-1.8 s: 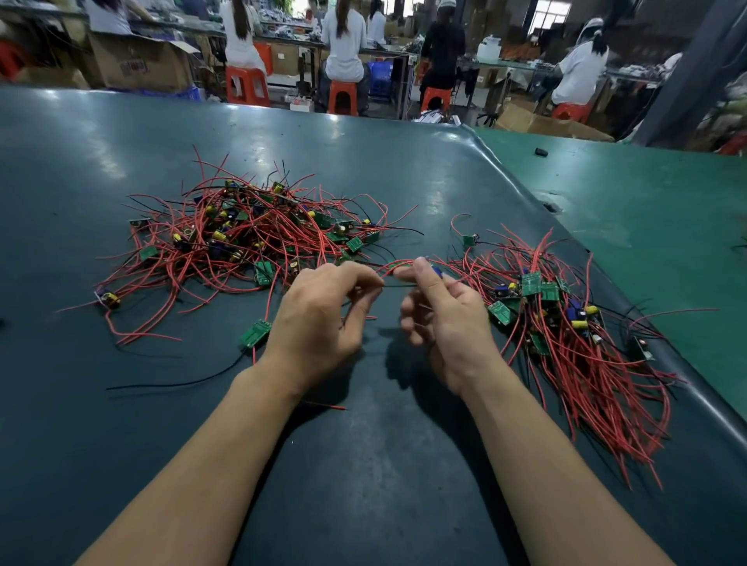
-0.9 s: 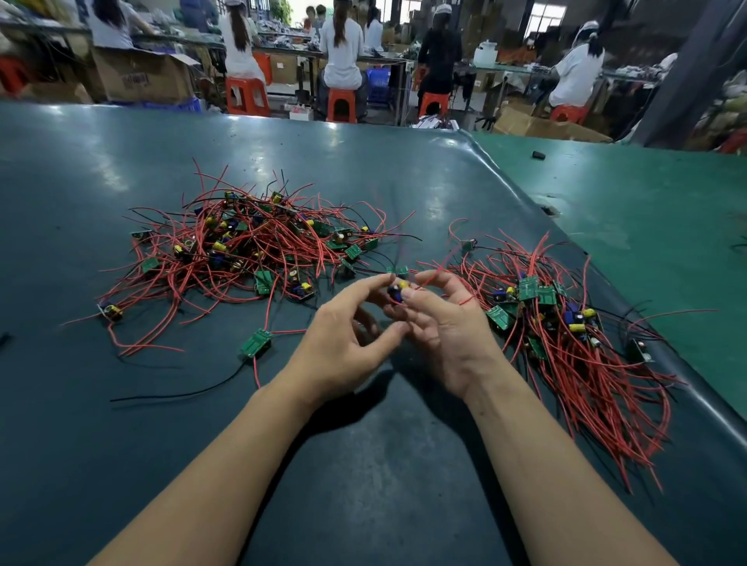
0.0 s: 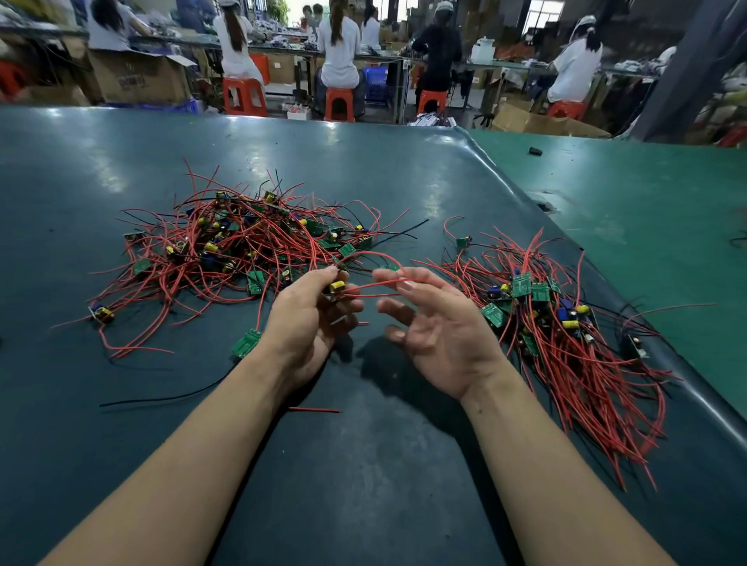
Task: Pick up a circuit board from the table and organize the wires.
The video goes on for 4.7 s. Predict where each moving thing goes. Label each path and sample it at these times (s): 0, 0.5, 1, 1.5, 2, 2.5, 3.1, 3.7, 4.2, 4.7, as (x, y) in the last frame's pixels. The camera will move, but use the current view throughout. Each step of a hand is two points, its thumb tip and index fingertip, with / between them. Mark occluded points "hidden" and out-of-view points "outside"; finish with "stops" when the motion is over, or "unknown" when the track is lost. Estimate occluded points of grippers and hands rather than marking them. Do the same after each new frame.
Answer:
small green circuit board with red and black wires: (335, 289) (332, 305) (365, 327) (366, 331) (383, 313) (374, 312) (357, 317) (308, 246) (379, 293) (368, 290)
left hand: (334, 268)/(348, 275) (350, 277)/(355, 288) (382, 295)/(389, 320) (391, 314)/(392, 334) (384, 297)/(398, 311) (385, 303)/(383, 308) (370, 317)/(377, 312) (317, 252)/(316, 229) (402, 322)/(389, 280) (390, 300)/(376, 281)
right hand: (393, 289)/(393, 279) (370, 303)/(362, 302) (382, 290)/(375, 286) (443, 259)/(427, 275) (474, 255)/(451, 270) (400, 277)/(390, 290) (479, 253)/(459, 267) (457, 259)/(413, 290) (404, 271)/(395, 281) (381, 282)/(379, 296)

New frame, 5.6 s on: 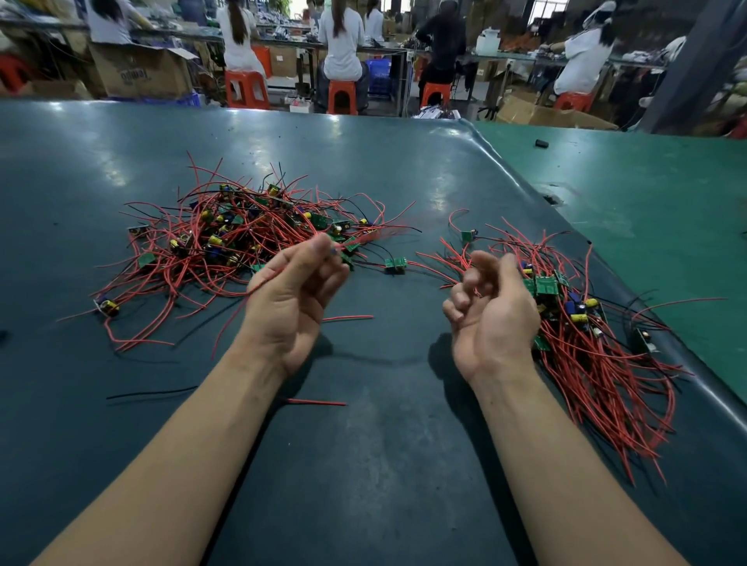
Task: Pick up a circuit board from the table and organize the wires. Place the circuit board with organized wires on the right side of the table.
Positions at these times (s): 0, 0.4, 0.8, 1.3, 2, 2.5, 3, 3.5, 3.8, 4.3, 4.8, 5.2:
small green circuit board with red and black wires: (333, 247) (369, 291) (473, 300) hidden hidden (478, 305) stops
small green circuit board with red and black wires: (252, 337) (252, 337) (252, 337) (271, 316) (298, 284) (327, 302) (346, 317) (376, 310) (356, 267) (386, 280) (390, 282) (380, 281)
left hand: (333, 248)/(332, 247) (364, 257)/(360, 290) (359, 257)/(345, 300) (302, 305)/(270, 288) (332, 258)/(319, 276) (302, 232)/(337, 266) (345, 254)/(356, 300) (381, 291)/(402, 290) (342, 252)/(348, 256) (376, 272)/(369, 269) (394, 292)/(386, 278) (384, 286)/(381, 279)
right hand: (494, 254)/(468, 256) (353, 298)/(347, 283) (488, 259)/(473, 274) (443, 277)/(436, 276) (423, 280)/(413, 279) (355, 291)/(351, 300) (343, 308)/(346, 308) (376, 280)/(376, 288) (360, 298)/(356, 292) (400, 264)/(374, 267) (400, 270)/(383, 278) (454, 255)/(437, 258)

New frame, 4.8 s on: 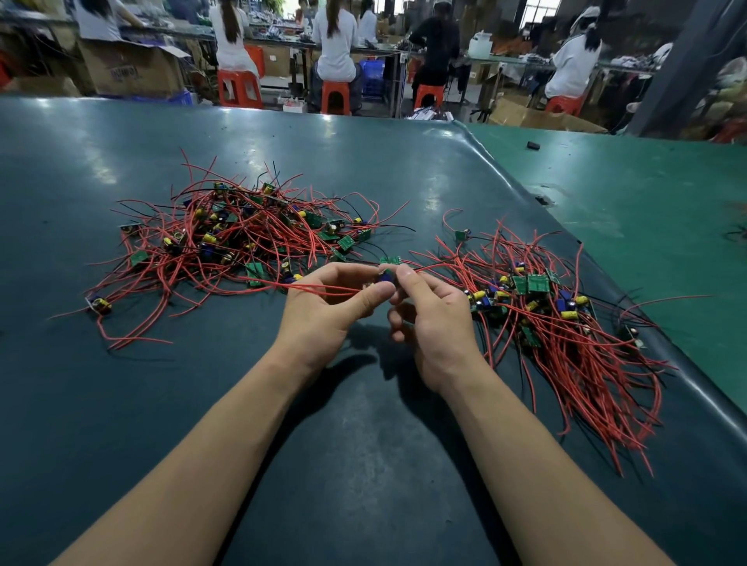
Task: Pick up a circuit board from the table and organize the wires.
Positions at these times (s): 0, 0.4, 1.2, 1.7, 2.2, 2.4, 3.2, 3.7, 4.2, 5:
small green circuit board with red and black wires: (386, 278) (377, 276) (388, 288) (381, 290) (367, 269) (369, 267) (319, 246) (327, 244) (357, 311) (367, 351)
left hand: (390, 289)/(382, 276) (380, 282)/(377, 276) (387, 299)/(382, 291) (388, 305)/(376, 294) (366, 273)/(368, 270) (363, 265)/(363, 264) (312, 236)/(311, 241) (332, 245)/(330, 238) (375, 274)/(381, 317) (402, 332)/(378, 347)
right hand: (395, 268)/(379, 275) (449, 253)/(431, 256) (461, 248)/(450, 248) (476, 255)/(466, 245) (488, 239)/(471, 246) (396, 256)/(379, 274) (497, 254)/(495, 262) (426, 255)/(419, 261) (376, 275)/(364, 299) (430, 260)/(423, 265)

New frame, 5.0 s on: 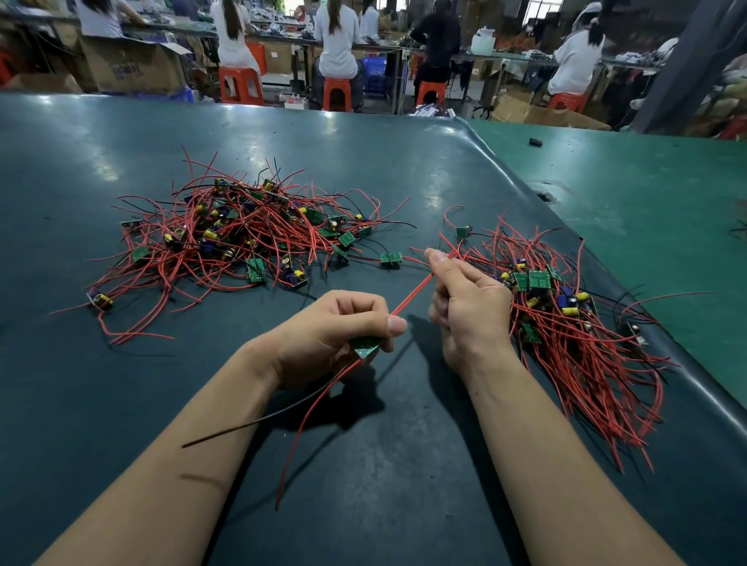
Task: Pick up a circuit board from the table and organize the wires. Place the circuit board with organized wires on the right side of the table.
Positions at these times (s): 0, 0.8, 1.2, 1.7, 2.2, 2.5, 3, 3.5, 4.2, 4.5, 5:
small green circuit board with red and black wires: (366, 345) (362, 333) (353, 343) (355, 257) (359, 263) (328, 234) (365, 284) hidden hidden hidden hidden
left hand: (401, 327)/(378, 342) (400, 311)/(367, 326) (394, 316)/(369, 333) (358, 270)/(361, 243) (362, 280)/(366, 252) (322, 241)/(328, 227) (365, 261)/(369, 278) (319, 268)/(306, 249) (299, 242)/(302, 251) (383, 277)/(384, 284) (385, 280)/(366, 334)
right hand: (430, 255)/(423, 261) (385, 279)/(375, 281) (457, 249)/(445, 251) (373, 270)/(361, 272) (453, 241)/(446, 246) (481, 242)/(459, 244) (368, 274)/(366, 267) (485, 266)/(475, 266) (386, 283)/(386, 276) (370, 307)/(356, 281) (439, 247)/(440, 243)

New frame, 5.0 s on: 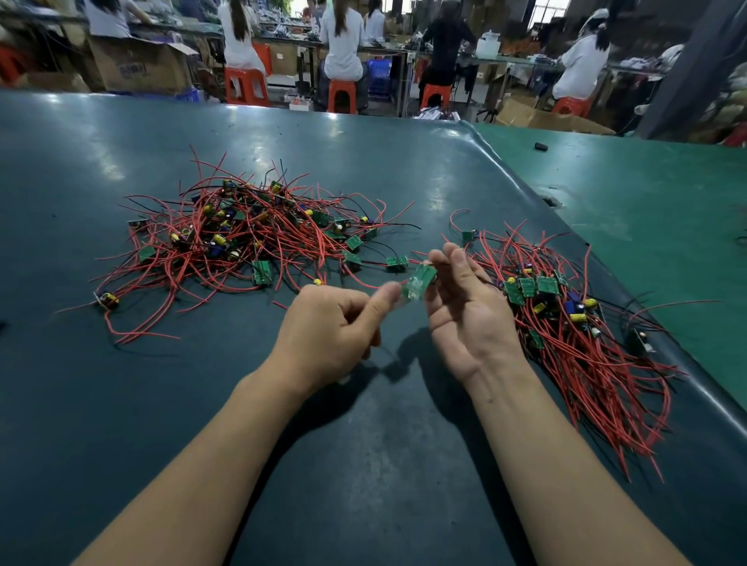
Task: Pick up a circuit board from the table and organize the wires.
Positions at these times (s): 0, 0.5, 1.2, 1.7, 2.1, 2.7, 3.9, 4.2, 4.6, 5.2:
small green circuit board with red and black wires: (419, 282) (382, 267) (421, 266) (392, 268) (392, 269) (392, 274) stops
left hand: (392, 283)/(371, 338) (379, 275)/(374, 261) (396, 302)/(382, 311) (368, 269)/(385, 261) (385, 273)/(390, 263) (384, 273)/(393, 267) (379, 275)/(387, 275) stops
right hand: (446, 251)/(447, 247) (395, 265)/(389, 270) (437, 260)/(435, 261) (409, 261)/(405, 256) (414, 260)/(407, 265) (477, 257)/(475, 247) (457, 248)/(452, 255) (411, 267)/(407, 265) (407, 269)/(402, 261) (460, 243)/(458, 261)

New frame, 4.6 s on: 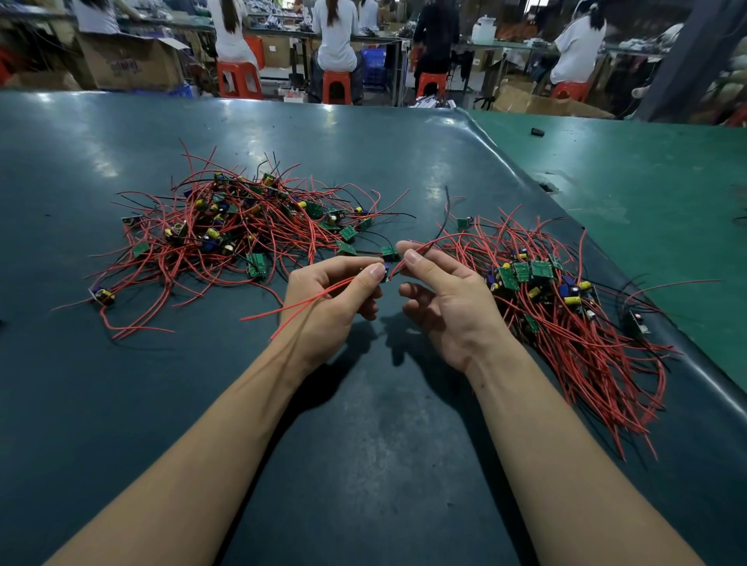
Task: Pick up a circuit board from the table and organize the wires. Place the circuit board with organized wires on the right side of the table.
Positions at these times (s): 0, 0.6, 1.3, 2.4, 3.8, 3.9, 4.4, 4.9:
small green circuit board with red and black wires: (383, 272) (386, 268) (304, 233) (386, 242) (335, 228) (314, 224) (368, 243) (387, 245)
left hand: (377, 266)/(383, 264) (375, 267)/(386, 261) (315, 232)/(308, 218) (382, 254)/(378, 224) (324, 225)/(334, 241) (309, 221)/(318, 235) (363, 243)/(360, 272) (345, 229)/(345, 279)
right hand: (401, 257)/(396, 249) (454, 229)/(452, 247) (490, 223)/(499, 224) (404, 237)/(388, 228) (450, 228)/(396, 258) (476, 225)/(392, 247) (373, 264)/(369, 233) (389, 254)/(397, 248)

